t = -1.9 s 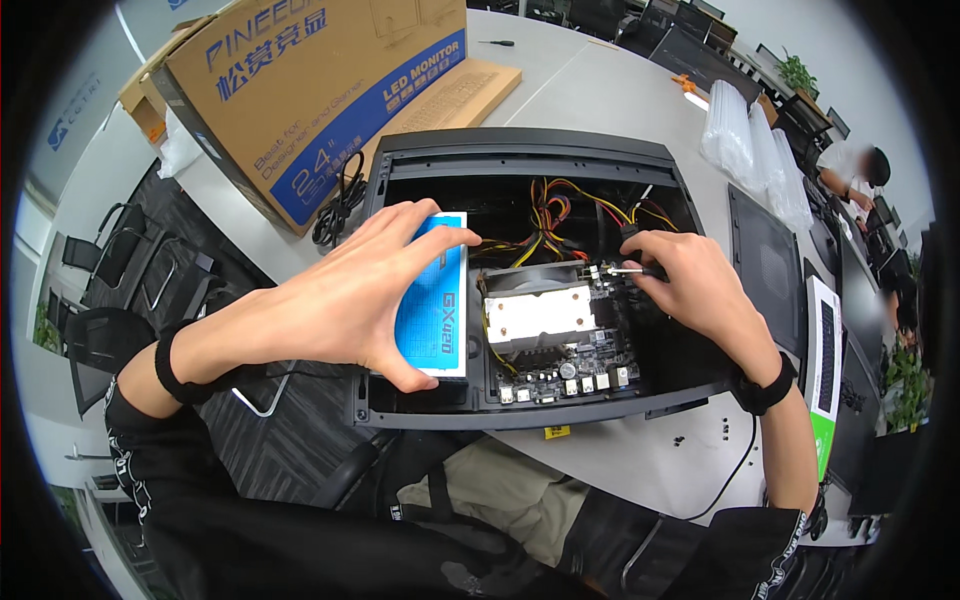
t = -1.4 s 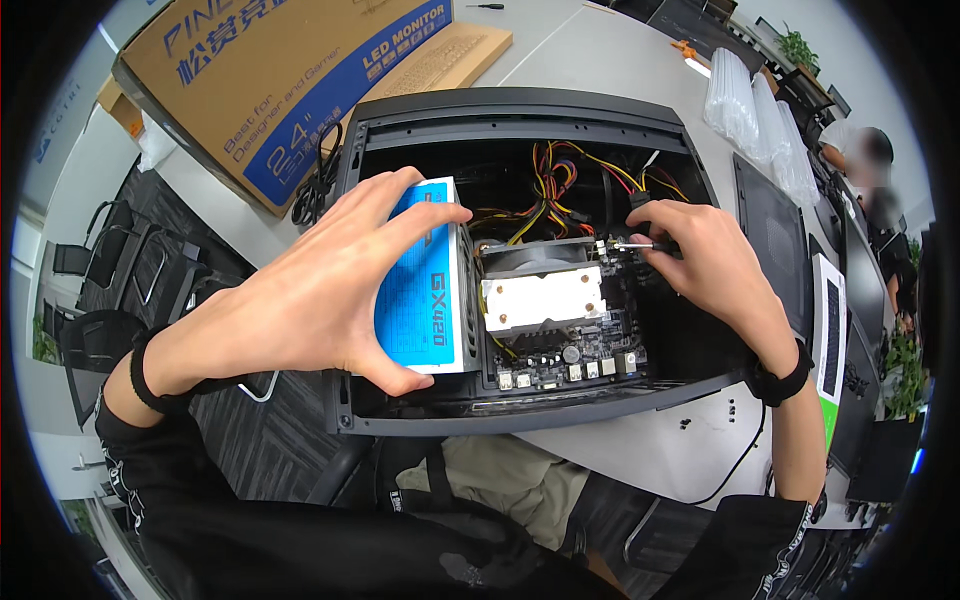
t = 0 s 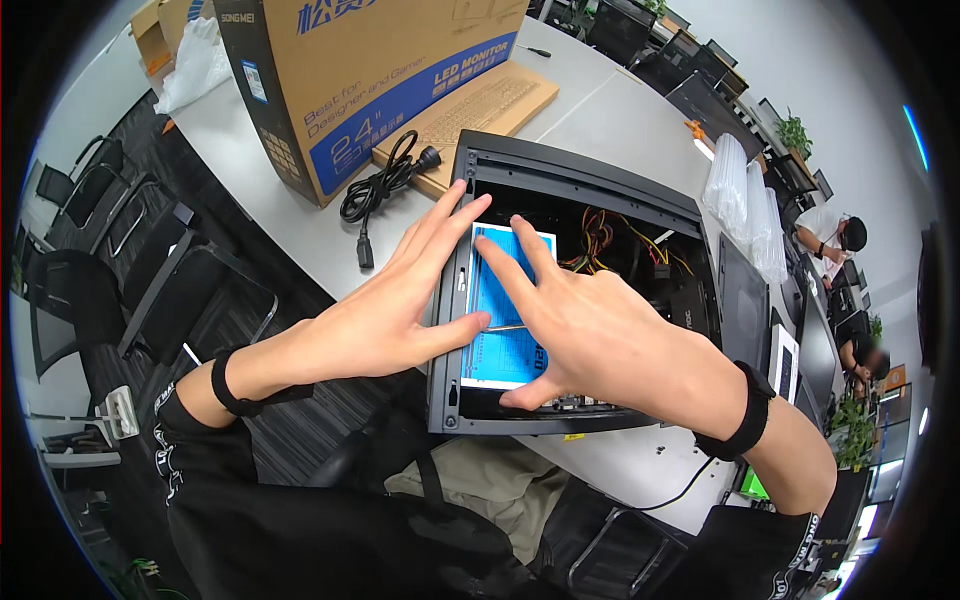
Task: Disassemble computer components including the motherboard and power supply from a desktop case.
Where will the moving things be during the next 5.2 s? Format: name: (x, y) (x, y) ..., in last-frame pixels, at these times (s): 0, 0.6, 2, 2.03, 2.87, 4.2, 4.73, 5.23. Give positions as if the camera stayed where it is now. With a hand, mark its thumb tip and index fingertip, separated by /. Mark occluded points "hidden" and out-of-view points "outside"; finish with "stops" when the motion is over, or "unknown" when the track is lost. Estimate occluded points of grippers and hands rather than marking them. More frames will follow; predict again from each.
gray power supply with blue label: (507, 307) (511, 308) (547, 199) (544, 193) (519, 143) (451, 127) (472, 146) (412, 117)
black-handled screwdriver: (513, 327) (522, 318) (619, 80) (616, 76) hidden hidden (710, 439) (711, 432)
left hand: (477, 324)/(485, 201) (472, 322)/(471, 210) (541, 151)/(527, 71) (531, 135)/(529, 78) (478, 69)/(512, 83) (382, 83)/(424, 77) (399, 95)/(444, 88) (331, 85)/(373, 76)
right hand: (516, 396)/(504, 241) (544, 388)/(509, 239) (599, 127)/(569, 82) (593, 103)/(571, 80) (604, 100)/(573, 105) (654, 505)/(686, 477) (691, 457)/(710, 441) (686, 457)/(706, 444)

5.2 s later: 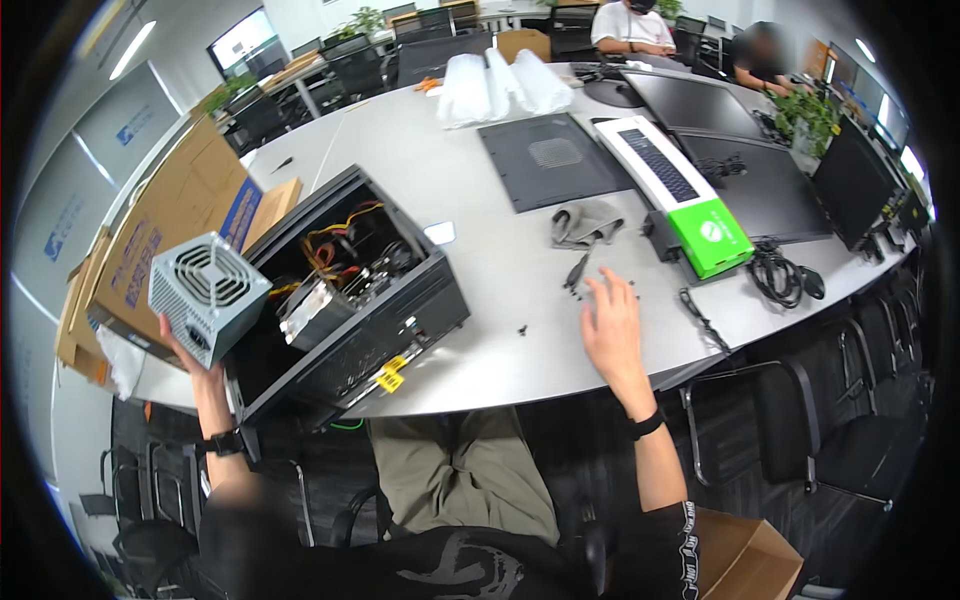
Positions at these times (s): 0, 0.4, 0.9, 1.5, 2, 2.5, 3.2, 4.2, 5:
gray power supply with blue label: (207, 295) (218, 307) (228, 309) (234, 313) (229, 311) (222, 309) (230, 305) (227, 305) (230, 275)
gray cleaning cloth: (585, 225) (585, 225) (585, 225) (584, 228) (534, 130) (227, 229) (207, 249) (219, 271) (200, 241)
left hand: (160, 318)/(179, 294) (170, 326)/(190, 297) (178, 327)/(203, 303) (183, 334)/(210, 309) (180, 331)/(211, 304) (179, 323)/(211, 290) (187, 315)/(216, 284) (186, 316)/(215, 285) (195, 290)/(205, 258)
right hand: (593, 309)/(593, 282) (613, 306)/(615, 283) (633, 268)/(633, 244) (586, 238)/(597, 209) (589, 127)/(588, 118) (249, 186)/(243, 192) (184, 238)/(209, 204) (190, 248)/(214, 243) (205, 258)/(216, 224)

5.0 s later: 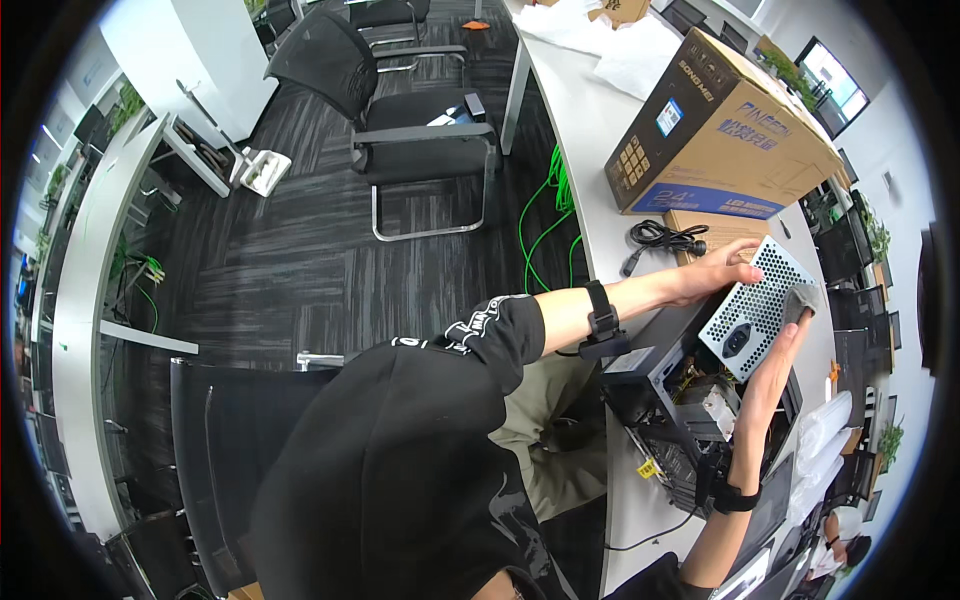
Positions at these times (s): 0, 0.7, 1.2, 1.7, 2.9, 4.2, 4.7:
gray power supply with blue label: (758, 307) (733, 293) (725, 269) (723, 280) (720, 273) (727, 277) (721, 270)
gray cleaning cloth: (802, 301) (793, 299) (765, 328) (794, 272) (772, 308) (782, 295) (784, 285)
left hand: (757, 274)/(763, 246) (738, 256)/(745, 264) (721, 234)/(734, 246) (722, 235)/(735, 233) (702, 228)/(725, 246) (723, 249)/(738, 246) (714, 229)/(732, 236)
right hand: (794, 328)/(805, 304) (777, 305)/(774, 286) (731, 345)/(756, 325) (762, 282)/(775, 269) (728, 332)/(754, 313) (767, 317)/(772, 294) (757, 313)/(766, 284)

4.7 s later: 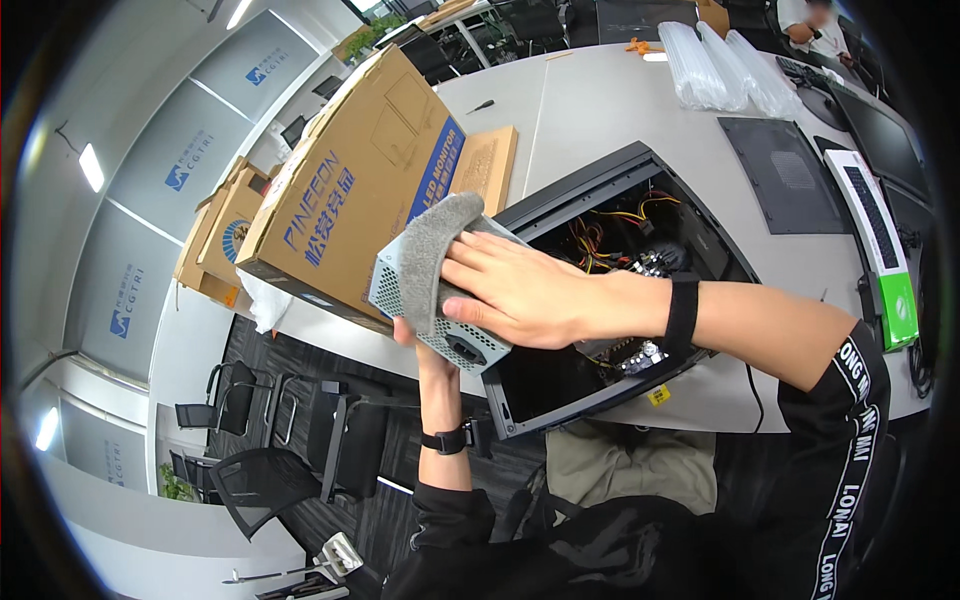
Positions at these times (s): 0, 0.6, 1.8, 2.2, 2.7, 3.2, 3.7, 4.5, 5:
gray cleaning cloth: (432, 250) (465, 220) (489, 237) (512, 261) (494, 305) (514, 298) (531, 270) (558, 283) (557, 256)
right hand: (448, 311)/(437, 268) (454, 261)/(456, 221) (490, 275)/(479, 245) (532, 291)/(514, 273) (539, 351)/(497, 322) (553, 319)/(523, 301) (529, 284)/(513, 266) (546, 265)/(521, 257) (542, 232)/(522, 238)

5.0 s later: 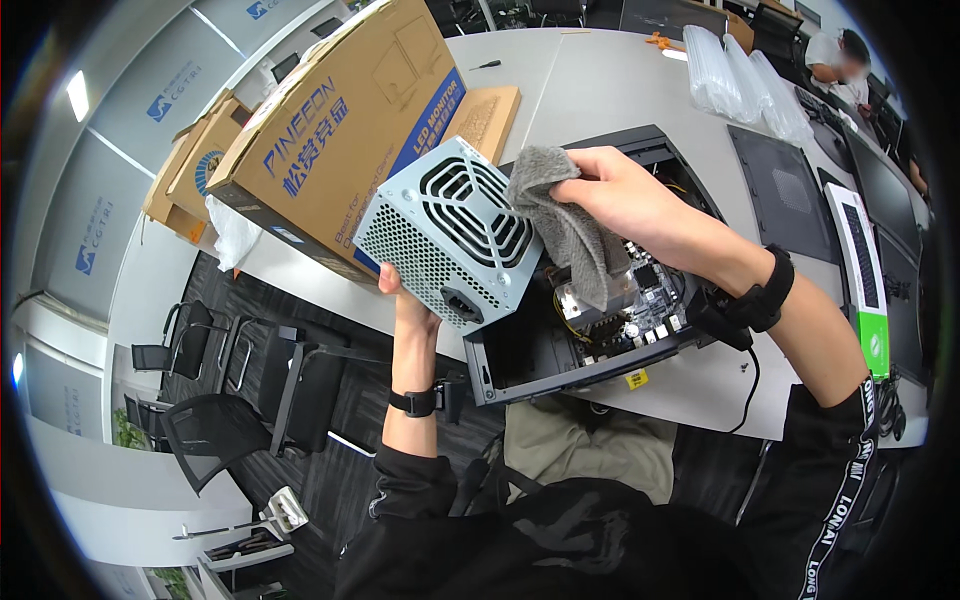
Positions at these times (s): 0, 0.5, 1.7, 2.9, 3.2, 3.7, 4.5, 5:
gray power supply with blue label: (449, 234) (450, 234) (462, 284) (489, 298) (475, 294) (477, 290) (486, 292) (488, 294)
gray cleaning cloth: (562, 217) (560, 229) (525, 246) (667, 276) (553, 233) (538, 270) (587, 249) (655, 147)
left hand: (370, 264)/(422, 201) (376, 266)/(426, 200) (391, 282)/(401, 294) (436, 282)/(416, 299) (429, 274)/(418, 297) (437, 270)/(421, 296) (438, 276)/(420, 295) (438, 281)/(421, 302)
right hand: (553, 189)/(527, 193) (552, 212)/(531, 207) (528, 273)/(522, 249) (672, 269)/(661, 261) (568, 263)/(554, 242) (559, 302)/(543, 287) (592, 220)/(567, 221) (663, 113)/(645, 120)

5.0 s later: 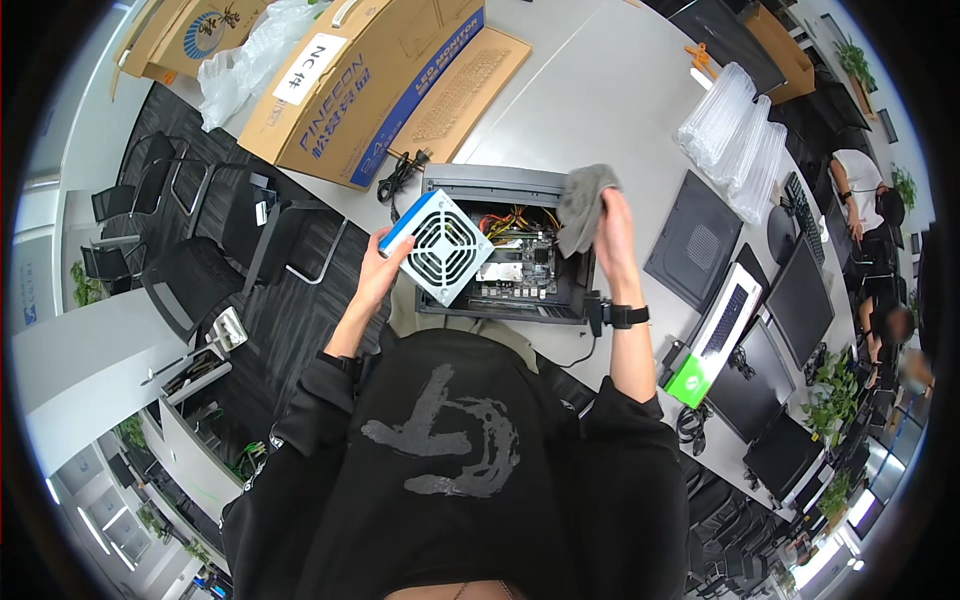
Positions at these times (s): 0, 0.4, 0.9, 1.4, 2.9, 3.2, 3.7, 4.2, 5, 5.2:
gray cleaning cloth: (583, 206) (586, 170) (592, 170) (470, 245) (461, 246) (464, 254) (476, 245) (473, 254) (488, 251) (484, 251)
right hand: (605, 188)/(593, 180) (599, 176)/(596, 165) (601, 176)/(600, 168) (469, 266)/(472, 255) (481, 271)/(470, 262) (474, 270)/(470, 264) (478, 272)/(475, 263) (480, 280)/(473, 270) (491, 251)/(492, 245) (488, 254)/(490, 248)

